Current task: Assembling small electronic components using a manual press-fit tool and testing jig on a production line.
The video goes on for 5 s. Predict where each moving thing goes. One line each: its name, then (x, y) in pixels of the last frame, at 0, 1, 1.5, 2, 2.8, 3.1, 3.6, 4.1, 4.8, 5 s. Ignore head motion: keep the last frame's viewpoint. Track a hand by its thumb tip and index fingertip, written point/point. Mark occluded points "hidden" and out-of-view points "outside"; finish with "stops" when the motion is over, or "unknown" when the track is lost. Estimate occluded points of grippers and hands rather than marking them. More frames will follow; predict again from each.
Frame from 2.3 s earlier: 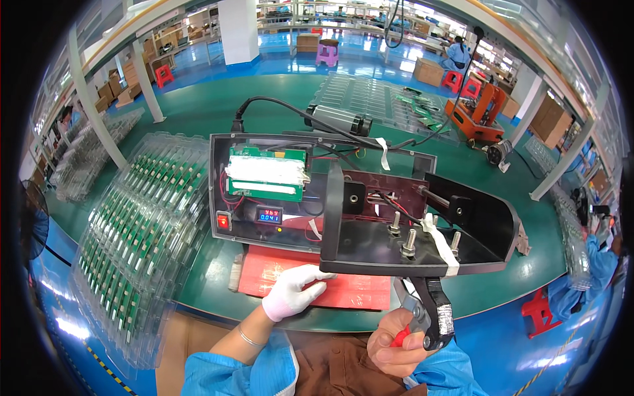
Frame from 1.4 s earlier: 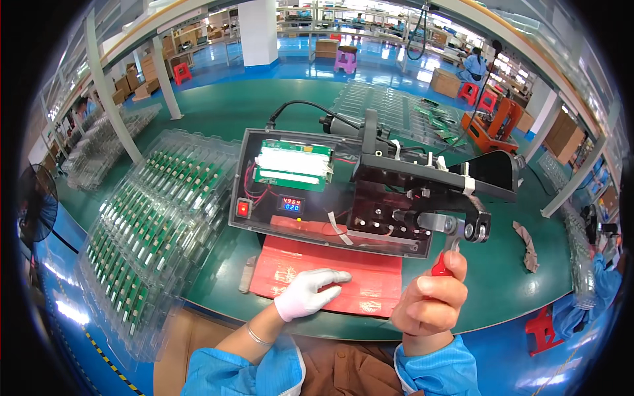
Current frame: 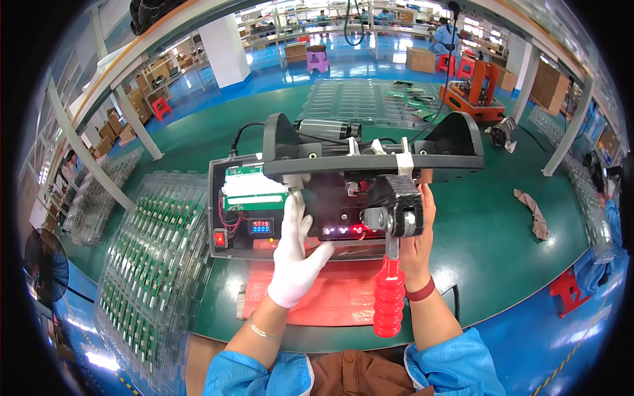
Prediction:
left hand: (328, 248)/(297, 196) (342, 231)/(309, 186) unknown
right hand: (404, 221)/(422, 184) (408, 223)/(414, 201) (411, 218)/(427, 192) (445, 223)/(431, 193) (408, 219)/(426, 194) (402, 231)/(421, 194) (405, 226)/(418, 199) (403, 232)/(418, 201) (409, 230)/(422, 193) (410, 229)/(421, 194)

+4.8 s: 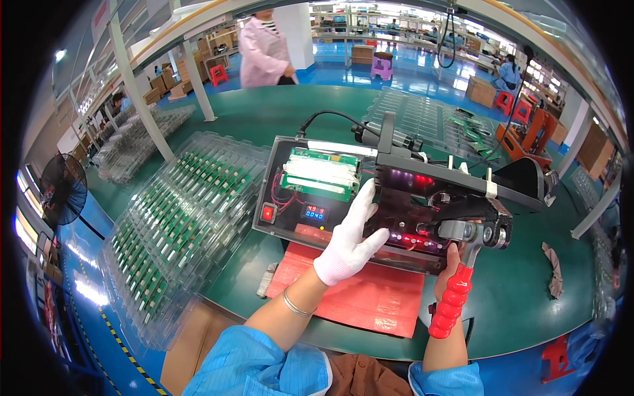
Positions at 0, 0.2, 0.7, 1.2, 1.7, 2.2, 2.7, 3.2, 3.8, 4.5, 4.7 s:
right hand: (449, 253)/(468, 222) (450, 253)/(467, 222) (452, 250)/(467, 223) (449, 249)/(467, 219) (438, 247)/(470, 216) (426, 245)/(468, 216) (427, 246)/(469, 217) (437, 266)/(461, 235) (429, 266)/(430, 262) (439, 269)/(445, 252) (445, 266)/(452, 248)

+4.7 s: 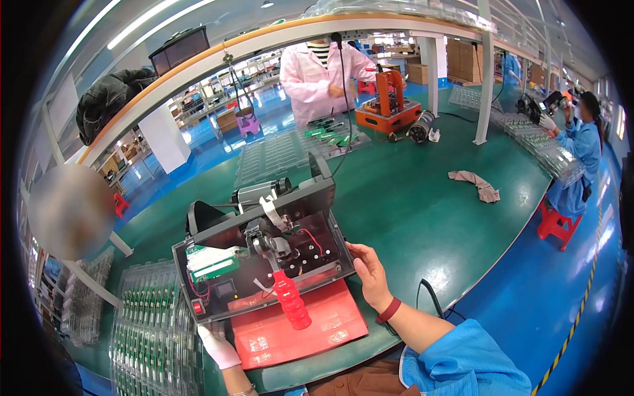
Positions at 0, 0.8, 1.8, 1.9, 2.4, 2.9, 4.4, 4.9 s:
left hand: (197, 325)/(199, 312) (198, 326)/(204, 315) (199, 328)/(204, 316) (199, 328)/(204, 315) (201, 327)/(205, 315) (201, 327)/(205, 316) (214, 320)/(214, 311) (214, 320)/(214, 311)
right hand: (354, 262)/(351, 245) (375, 183)/(382, 176) (390, 211)/(394, 197) (390, 212)/(395, 197) (390, 212)/(395, 197) (381, 211)/(392, 195) (396, 196)/(396, 187) (390, 197)/(389, 193)

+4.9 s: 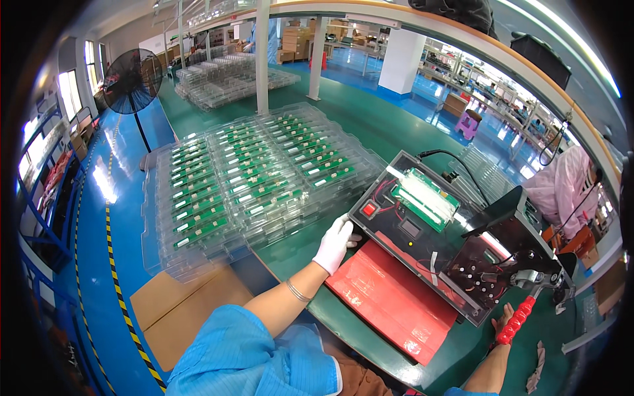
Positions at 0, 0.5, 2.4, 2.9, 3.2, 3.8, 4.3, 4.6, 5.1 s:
right hand: (507, 307)/(507, 303) (508, 311)/(511, 307) (498, 316)/(495, 313) (502, 328)/(502, 322) (501, 341)/(502, 335) (502, 348)/(501, 338) (502, 332)/(496, 320) (501, 329)/(495, 321) (509, 346)/(506, 343)

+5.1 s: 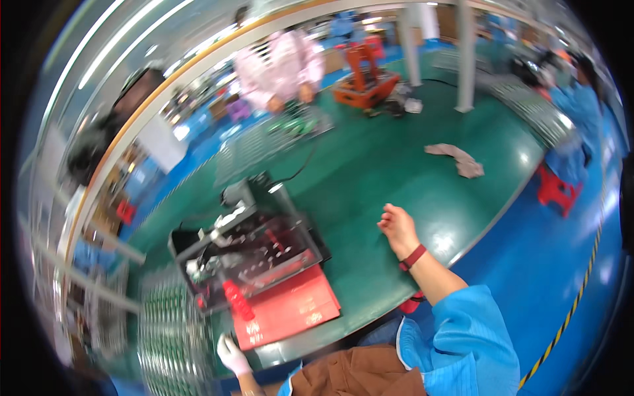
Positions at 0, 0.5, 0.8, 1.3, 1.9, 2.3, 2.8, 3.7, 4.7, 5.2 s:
left hand: (228, 340)/(224, 336) (223, 339)/(221, 333) (224, 339)/(218, 332) (235, 343)/(228, 336) (235, 342)/(228, 336) (233, 342)/(228, 336) (235, 338)/(230, 332) (223, 349)/(211, 338) (227, 346)/(223, 342) (230, 349)/(225, 343)
right hand: (390, 205)/(386, 206) outside unknown

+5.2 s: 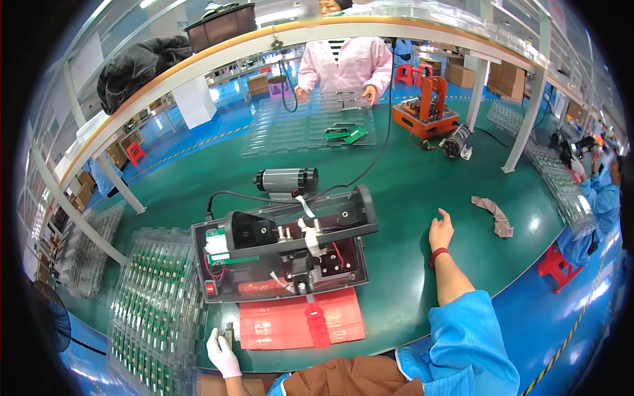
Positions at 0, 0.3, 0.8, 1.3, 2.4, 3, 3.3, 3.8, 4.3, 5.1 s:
left hand: (220, 339)/(216, 331) (221, 340)/(216, 332) (226, 339)/(221, 331) (227, 340)/(224, 332) (175, 341)/(170, 331) (208, 290)/(204, 283) (187, 293)/(186, 284) (188, 326)/(183, 314) (277, 347)/(277, 330) (295, 341)/(286, 321)
right hand: (436, 221)/(439, 211) (427, 216)/(434, 204) (461, 178)/(463, 166) (424, 178)/(430, 187) (449, 205)/(445, 206) (446, 213)/(443, 220) (435, 230)/(430, 233) (435, 220)/(430, 221) (432, 231)/(430, 234) (380, 300)/(380, 297)

